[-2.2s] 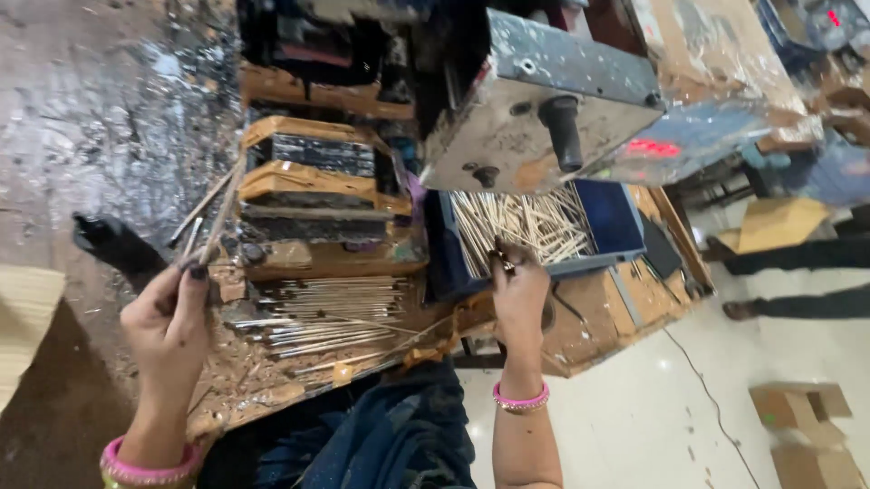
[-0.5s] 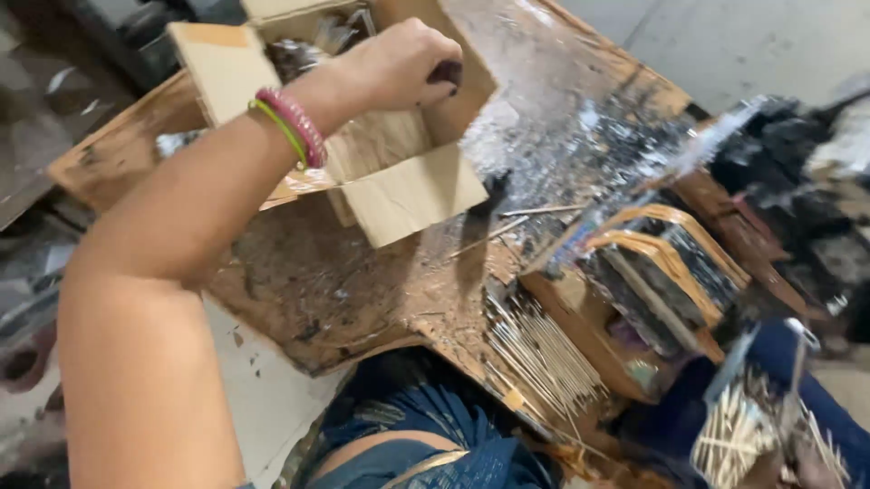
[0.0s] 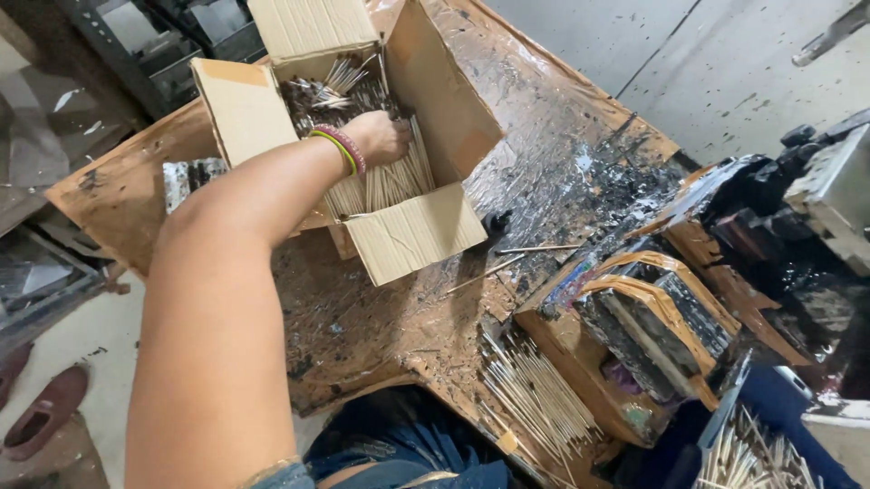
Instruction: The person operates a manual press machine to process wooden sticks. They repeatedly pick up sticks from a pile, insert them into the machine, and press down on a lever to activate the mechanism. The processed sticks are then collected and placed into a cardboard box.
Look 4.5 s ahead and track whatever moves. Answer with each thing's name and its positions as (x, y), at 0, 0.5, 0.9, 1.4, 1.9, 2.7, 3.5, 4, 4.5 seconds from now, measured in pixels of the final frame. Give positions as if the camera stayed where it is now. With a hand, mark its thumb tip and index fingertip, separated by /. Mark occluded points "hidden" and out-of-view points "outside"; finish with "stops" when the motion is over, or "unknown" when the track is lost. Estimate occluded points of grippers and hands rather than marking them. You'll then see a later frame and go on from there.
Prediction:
bundle of wooden brush sticks: (391, 152) (328, 44) (391, 111) (480, 269) (464, 276) (454, 271) (613, 187) (661, 168) (663, 170)
thin wooden brush stick: hidden hidden hidden (473, 286) (420, 361) (406, 305) (656, 289) (706, 286) hidden
left hand: (390, 149)/(387, 148) (375, 97)/(373, 89) (343, 166)/(339, 146) (462, 294)/(464, 259) (464, 313)/(467, 282) (452, 303)/(448, 291) (615, 248)/(619, 234) (655, 235)/(657, 228) (651, 235)/(652, 229)

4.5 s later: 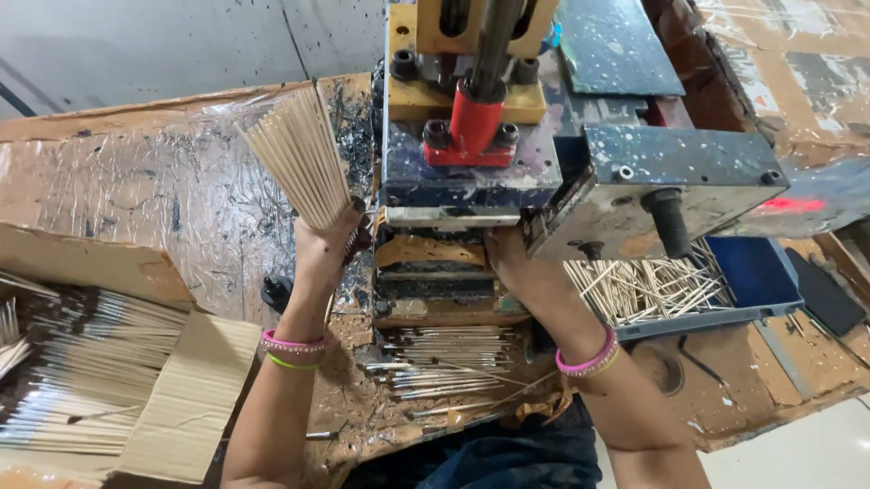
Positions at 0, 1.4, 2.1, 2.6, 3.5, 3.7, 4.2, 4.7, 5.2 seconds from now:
bundle of wooden brush sticks: (304, 163) (308, 170) (299, 184) (249, 277) (277, 344) (317, 349) (297, 276) (292, 166) (303, 165)
thin wooden brush stick: hidden (427, 219) (426, 218) (464, 312) hidden hidden hidden hidden hidden
thin wooden brush stick: hidden hidden hidden hidden (367, 309) (409, 312) (425, 313) (417, 218) (433, 233)
left hand: (356, 214)/(353, 208) (363, 217)/(357, 209) (357, 231)/(352, 217) (331, 298)/(325, 292) (349, 356)/(346, 347) (374, 361)/(373, 356) (315, 345)/(326, 280) (353, 216)/(352, 206) (356, 217)/(351, 206)
right hand: (495, 230)/(499, 207) (504, 240)/(486, 226) (494, 233)/(513, 246) (548, 325)/(537, 304) (618, 325)/(620, 319) (614, 339)/(618, 319) (504, 312)/(502, 305) (494, 247)/(470, 219) (500, 259)/(493, 233)

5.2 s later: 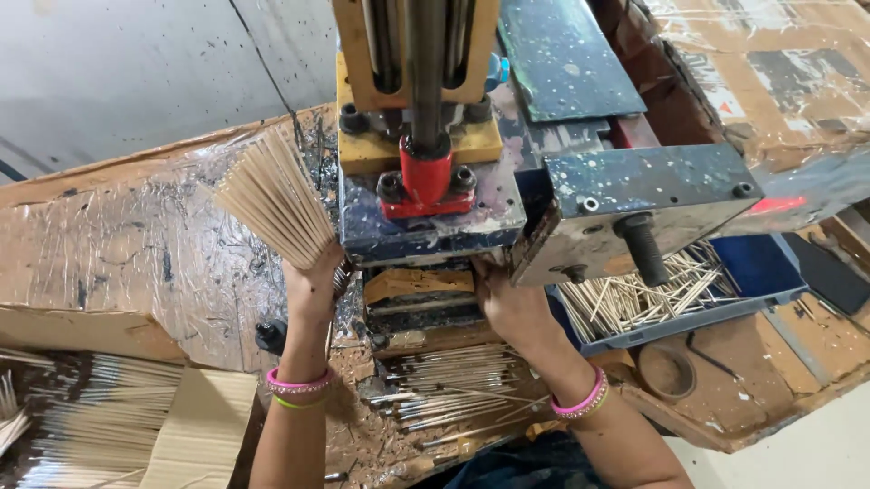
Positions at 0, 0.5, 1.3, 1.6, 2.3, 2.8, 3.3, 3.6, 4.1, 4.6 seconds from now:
bundle of wooden brush sticks: (279, 204) (237, 270) (250, 227) (281, 208) (266, 282) (384, 351) (281, 206) (284, 205) (263, 281) (414, 362)
thin wooden brush stick: (414, 257) (431, 270) hidden hidden hidden hidden hidden hidden hidden hidden
thin wooden brush stick: hidden hidden (393, 255) (405, 259) (433, 272) hidden hidden hidden hidden hidden
thin wooden brush stick: hidden hidden hidden hidden hidden (472, 339) (403, 240) (409, 251) (421, 271) hidden
left hand: (337, 248)/(331, 238) (317, 289)/(301, 280) (325, 264)/(319, 255) (346, 250)/(340, 246) (337, 303)/(329, 298) (396, 384)/(400, 356) (345, 247)/(339, 239) (345, 244)/(342, 238) (334, 299)/(322, 287) (413, 383)/(419, 377)
right hand: (486, 274)/(475, 250) (515, 291)/(513, 278) (474, 267)/(445, 244) (493, 277)/(477, 250) (513, 293)/(508, 281) (518, 331)/(510, 318) (487, 254)/(451, 234) (493, 273)/(474, 243) (500, 292)/(484, 267) (521, 340)/(516, 319)

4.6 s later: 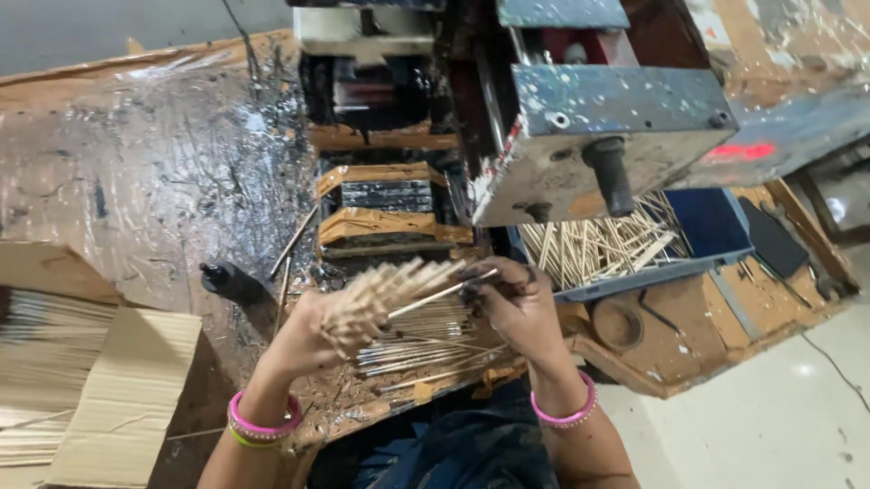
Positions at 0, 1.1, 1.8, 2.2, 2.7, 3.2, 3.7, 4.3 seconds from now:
bundle of wooden brush sticks: (370, 310) (226, 142) (338, 302) (206, 133) (221, 121) (177, 245) (245, 237) (232, 128)
thin wooden brush stick: hidden hidden (420, 284) (359, 177) hidden hidden hidden hidden
left hand: (367, 331)/(374, 325) (286, 207)/(275, 190) (337, 318)/(338, 309) (288, 185)/(274, 173) (291, 173)/(286, 171) (255, 281)/(257, 260) (309, 287)/(310, 262) (307, 181)/(297, 169)
right hand: (480, 289)/(477, 267) (449, 168)/(447, 132) (471, 274)/(465, 260) (434, 201)/(417, 172) (451, 195)/(451, 177) (530, 244)/(536, 234) (463, 256)/(457, 240) (464, 222)/(457, 207)

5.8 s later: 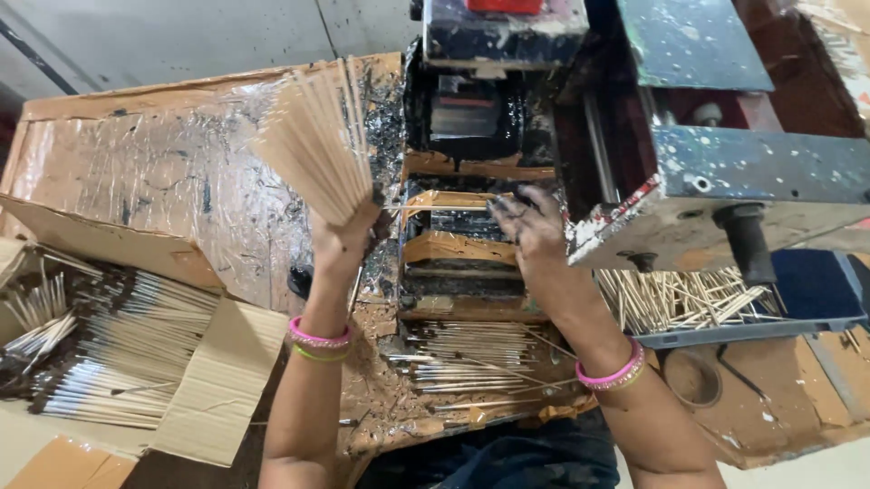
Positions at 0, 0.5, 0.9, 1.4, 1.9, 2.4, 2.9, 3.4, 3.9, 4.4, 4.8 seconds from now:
bundle of wooden brush sticks: (319, 152) (336, 150) (317, 179) (405, 316) (314, 156) (338, 154) (282, 262) (359, 256) (337, 147) (320, 174) (354, 306)
thin wooden brush stick: hidden hidden hidden (500, 311) (449, 208) hidden hidden hidden hidden hidden hidden
thin wooden brush stick: hidden hidden hidden hidden hidden hidden (348, 223) (477, 297) (468, 254) (459, 210) hidden
left hand: (377, 203)/(362, 180) (393, 201)/(384, 184) (376, 219)/(370, 212) (421, 330)/(432, 314) (382, 206)/(376, 202) (395, 208)/(385, 193) (350, 283)/(339, 278) (395, 301)/(397, 270) (395, 195)/(391, 199) (384, 218)/(367, 196) (403, 325)/(405, 316)
right hand: (520, 235)/(489, 209) (530, 249)/(533, 243) (531, 234)/(533, 210) (589, 336)/(593, 303) (527, 241)/(499, 209) (545, 247)/(545, 238) (646, 298)/(654, 285) (553, 304)/(547, 285) (539, 240)/(533, 224) (547, 236)/(549, 219) (612, 328)/(615, 313)

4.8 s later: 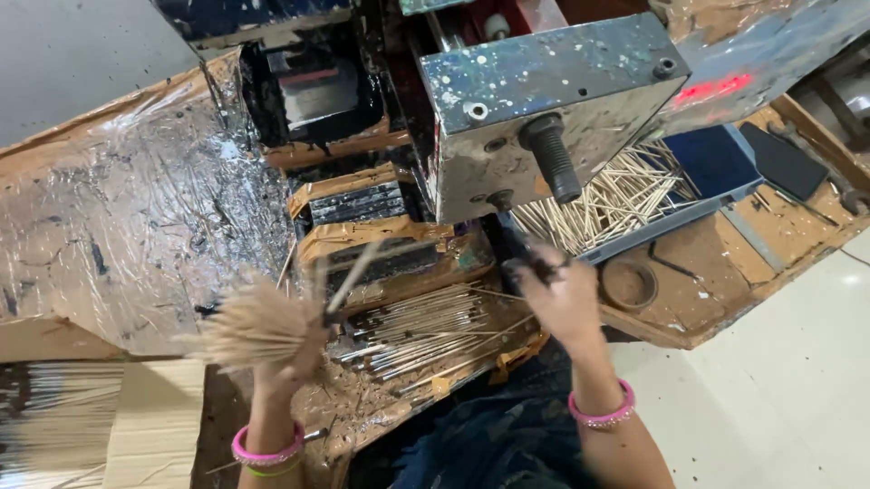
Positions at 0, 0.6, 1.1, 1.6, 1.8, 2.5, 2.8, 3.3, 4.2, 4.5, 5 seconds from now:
bundle of wooden brush sticks: (258, 326) (160, 186) (186, 184) (179, 313) (285, 331) (178, 184) (177, 187) (207, 235) (189, 175) (176, 170) (103, 343)
thin wooden brush stick: (353, 276) (318, 200) hidden hidden hidden hidden hidden hidden hidden hidden hidden
thin wooden brush stick: hidden hidden hidden (252, 257) (393, 282) (329, 197) hidden hidden (328, 191) (328, 188) (320, 223)
left hand: (319, 328)/(318, 318) (252, 218)/(238, 210) (267, 217)/(252, 204) (267, 313)/(257, 306) (349, 329)/(345, 333) (268, 211)/(253, 199) (266, 211)/(257, 201) (274, 227)/(270, 225) (264, 212)/(262, 200) (259, 211)/(256, 199) (213, 335)/(200, 331)
right hand: (527, 266)/(527, 250) (414, 202)/(370, 186) (430, 211)/(421, 193) (549, 243)/(550, 229) (506, 285)/(500, 277) (426, 203)/(388, 178) (415, 206)/(411, 196) (429, 209)/(415, 196) (409, 198)/(379, 170) (412, 199)/(388, 182) (418, 236)/(401, 212)

